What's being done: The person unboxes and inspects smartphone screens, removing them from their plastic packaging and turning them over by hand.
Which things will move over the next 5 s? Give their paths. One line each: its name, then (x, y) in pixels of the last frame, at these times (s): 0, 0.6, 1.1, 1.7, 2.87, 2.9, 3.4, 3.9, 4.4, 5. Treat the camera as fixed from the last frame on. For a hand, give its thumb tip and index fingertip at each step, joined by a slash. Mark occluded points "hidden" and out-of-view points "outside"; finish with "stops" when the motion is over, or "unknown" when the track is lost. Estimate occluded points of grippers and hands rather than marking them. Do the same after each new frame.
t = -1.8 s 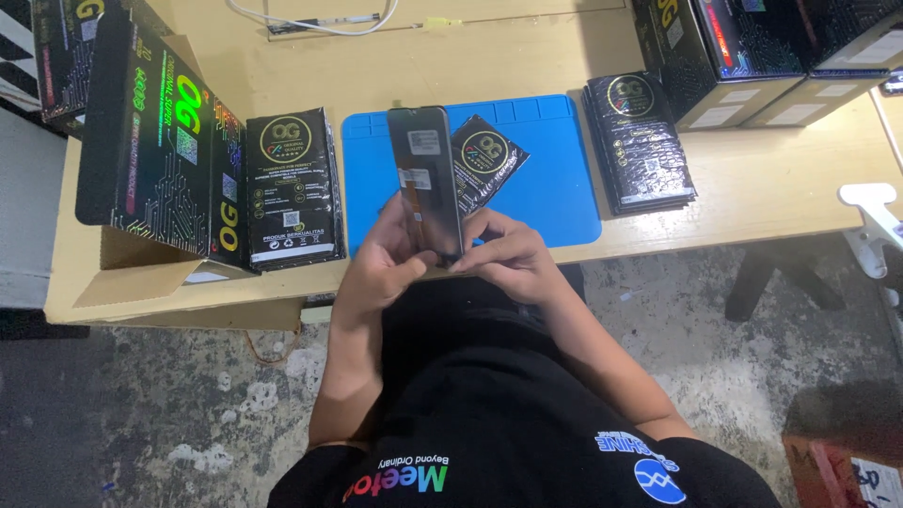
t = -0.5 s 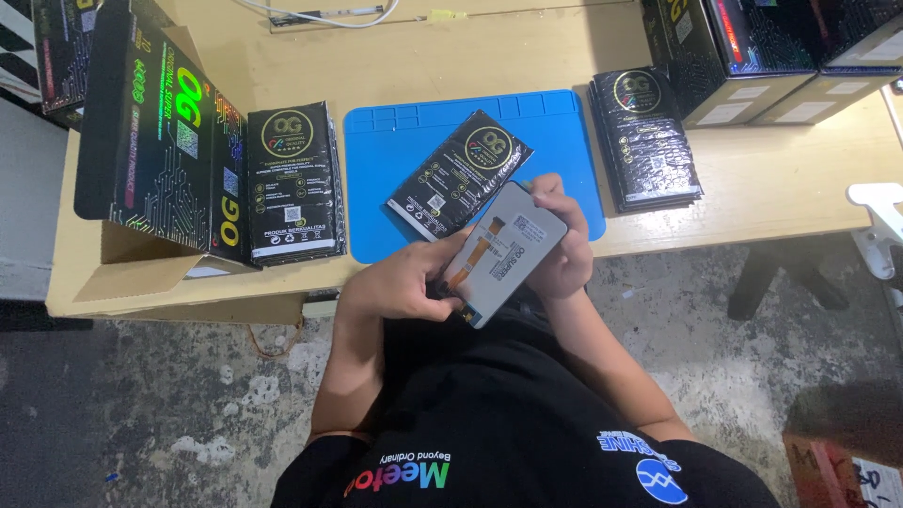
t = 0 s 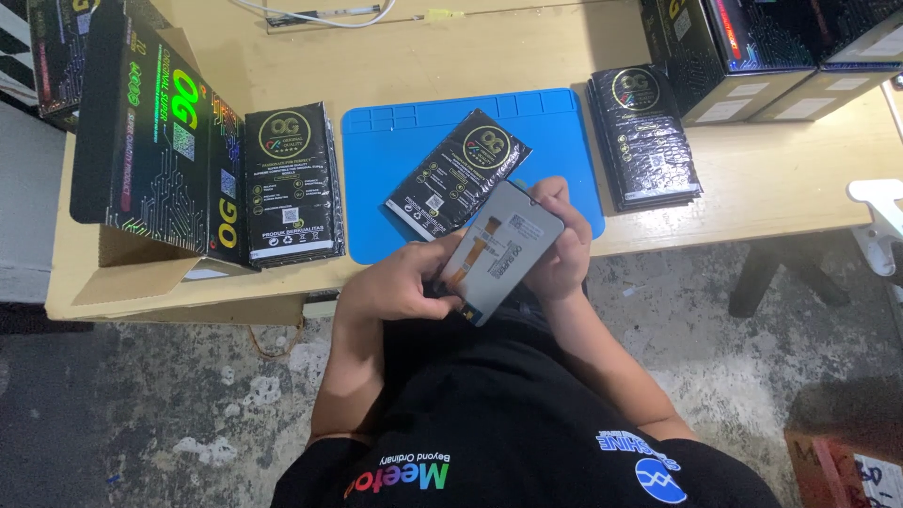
smartphone screen: (502, 251) (476, 205) (491, 198) (497, 191) (458, 246) (456, 248) (453, 255) (457, 246) (507, 207) (531, 196)
left hand: (457, 309)/(490, 251) (467, 274)/(458, 186) (497, 287)/(484, 207) (496, 279)/(508, 264) (431, 242)/(431, 227) (426, 240)/(425, 225) (402, 233)/(405, 203) (439, 253)/(441, 236) (488, 282)/(497, 270) (479, 250)/(496, 249)
right hand: (566, 230)/(544, 196) (477, 222)/(528, 141) (487, 209)/(515, 142) (488, 205)/(506, 136) (458, 280)/(446, 181) (458, 283)/(445, 182) (458, 291)/(439, 189) (452, 278)/(446, 169) (493, 227)/(505, 164) (513, 182)/(519, 164)

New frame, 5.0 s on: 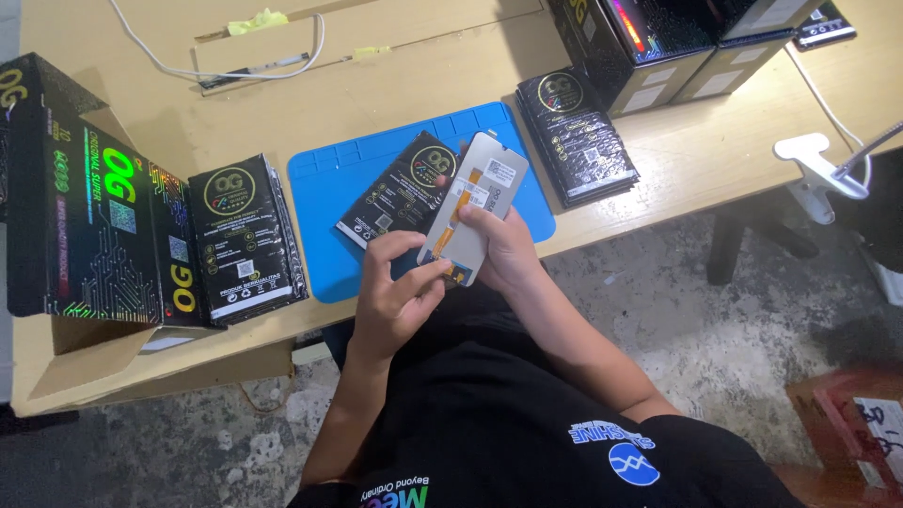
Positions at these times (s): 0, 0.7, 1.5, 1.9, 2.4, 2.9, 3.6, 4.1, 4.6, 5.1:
smartphone screen: (474, 207) (406, 172) (488, 166) (551, 137) (543, 140) (548, 145) (537, 139) (507, 197) (491, 194) hidden
black OG bubble pouch: (401, 195) (401, 195) (401, 195) (412, 208) (398, 205) (403, 222) (418, 215) (415, 228) (406, 227) (404, 222)
left hand: (436, 267)/(450, 263) (385, 244)/(383, 234) (406, 245)/(400, 195) (412, 252)/(374, 184) (413, 261)/(371, 179) (408, 264)/(398, 205) (428, 276)/(407, 195) (429, 279)/(392, 190) (428, 279)/(390, 190) (421, 274)/(382, 189)
right hand: (453, 197)/(457, 179) (456, 227)/(451, 163) (489, 201)/(483, 182) (545, 169)/(546, 168) (542, 172)/(540, 169) (551, 179)/(544, 172) (524, 183)/(519, 179) (491, 217)/(480, 187) (492, 215)/(470, 190) (501, 217)/(488, 163)

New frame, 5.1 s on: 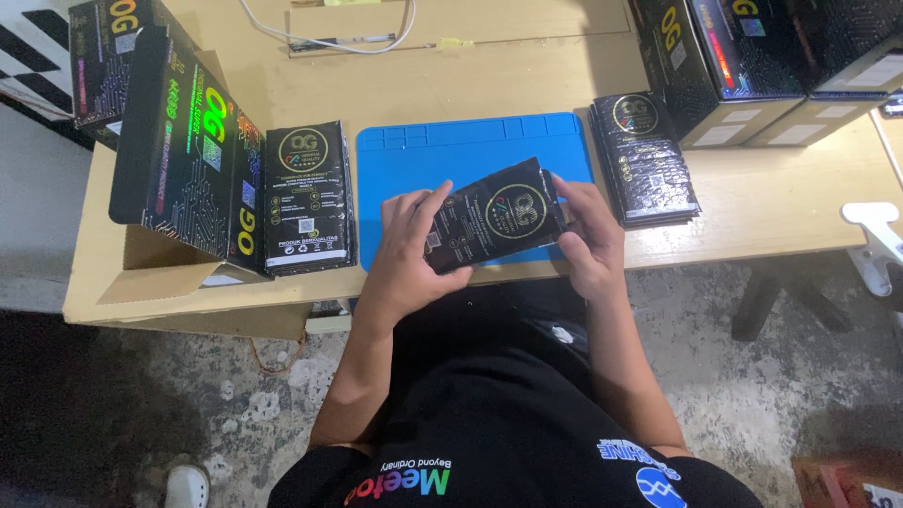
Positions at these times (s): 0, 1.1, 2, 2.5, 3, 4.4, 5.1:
black OG bubble pouch: (488, 216) (487, 220) (510, 224) (498, 229) stops
left hand: (469, 271)/(451, 181) (468, 274)/(456, 189) (461, 240)/(460, 208) (453, 248)/(460, 236) (456, 256)/(456, 239) (455, 254)/(454, 233) (459, 254)/(457, 229)
right hand: (564, 231)/(560, 176) (526, 250)/(518, 205) (566, 216)/(575, 173) (556, 218)/(556, 192) (549, 222)/(544, 204) (562, 218)/(565, 205) (559, 214)/(568, 196)

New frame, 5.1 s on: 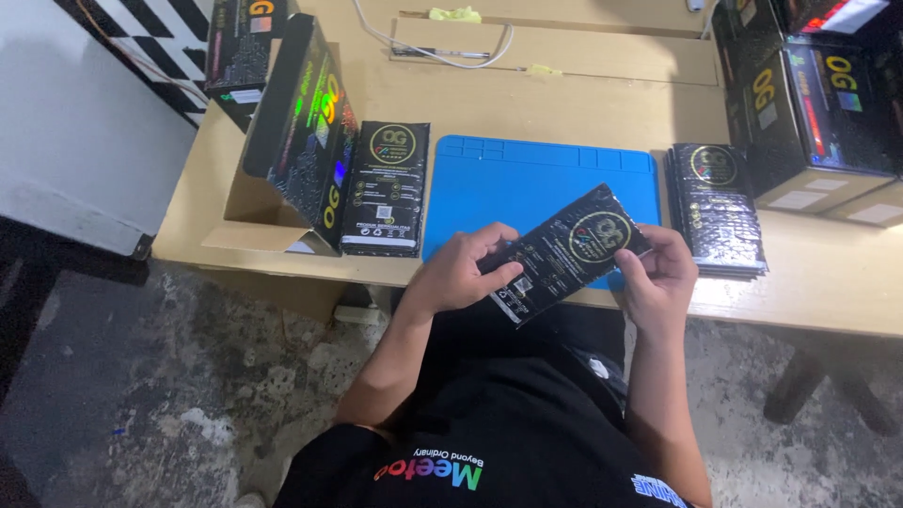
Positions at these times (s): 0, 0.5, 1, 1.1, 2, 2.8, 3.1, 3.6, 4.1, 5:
black OG bubble pouch: (562, 254) (562, 255) (559, 253) (559, 253) (555, 254) (555, 250) (555, 227) (582, 231) (753, 210) (709, 204)
left hand: (522, 269)/(523, 246) (517, 265)/(520, 245) (514, 263)/(521, 234) (515, 265)/(522, 233) (512, 266)/(520, 231) (511, 262)/(518, 230) (515, 261)/(515, 228) (518, 289)/(517, 245) (423, 312)/(429, 307) (388, 253)/(394, 230)
right hand: (622, 251)/(634, 235) (620, 251)/(630, 235) (621, 248)/(635, 219) (621, 247)/(635, 218) (622, 250)/(635, 222) (617, 245)/(637, 204) (593, 261)/(596, 231) (567, 282)/(578, 256) (768, 255)/(795, 201) (720, 221)/(736, 198)

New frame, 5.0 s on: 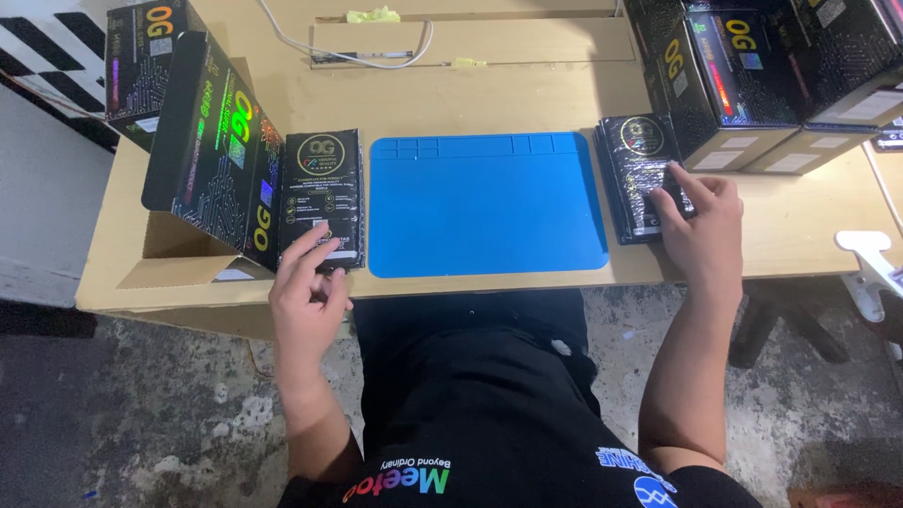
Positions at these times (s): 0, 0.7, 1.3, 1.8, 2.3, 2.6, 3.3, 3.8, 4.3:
black OG bubble pouch: (320, 198) (421, 255) (492, 231) (491, 235) (493, 249) (485, 233) (450, 212) stops
smartphone screen: hidden hidden hidden hidden (586, 256) (648, 257) (520, 250) (501, 228) (494, 215)
clear printed protective film: hidden hidden hidden hidden hidden (648, 257) (520, 250) (501, 228) (494, 215)
left hand: (338, 269)/(340, 245) (398, 310)/(399, 312) (474, 281)/(454, 201) (468, 274)/(451, 208) (468, 277)/(455, 208) (475, 272)/(443, 196) (455, 281)/(455, 257) (454, 268)/(456, 242) (454, 274)/(456, 258)
right hand: (657, 190)/(669, 166) (599, 259)/(584, 226) (561, 234)/(573, 230) (547, 229)/(542, 221) (586, 268)/(584, 289) (686, 285)/(674, 290) (566, 256)/(561, 270) (582, 210)/(582, 199) (568, 196)/(570, 189)

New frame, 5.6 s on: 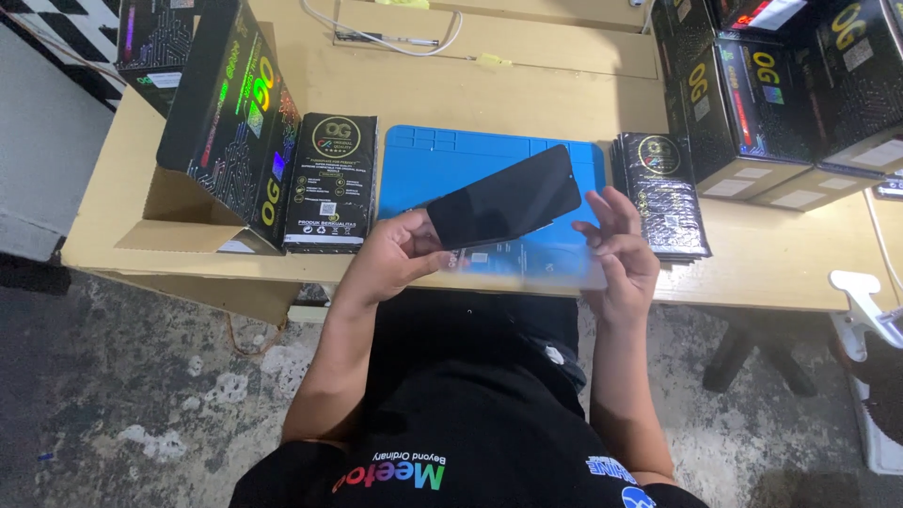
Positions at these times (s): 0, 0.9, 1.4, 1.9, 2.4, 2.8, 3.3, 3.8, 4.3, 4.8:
smartphone screen: (504, 198) (519, 215) (519, 213) (516, 211) (517, 212) (511, 211) (509, 207) (508, 205) (511, 213) (513, 219)
clear printed protective film: (522, 265) (527, 271) (526, 258) (522, 259) (523, 256) (514, 247) (511, 238) (513, 249) (514, 219) (513, 219)
left hand: (457, 264)/(459, 223) (464, 269)/(467, 229) (458, 258)/(464, 222) (454, 249)/(462, 216) (456, 248)/(463, 217) (448, 244)/(454, 214) stops
right hand: (601, 252)/(595, 256) (604, 263)/(603, 267) (598, 258)/(599, 264) (594, 261)/(592, 264) (595, 260)/(591, 263) (589, 254)/(588, 256) (590, 247)/(589, 251) (587, 253)/(586, 255) (590, 238)/(588, 243) (596, 241)/(598, 228)

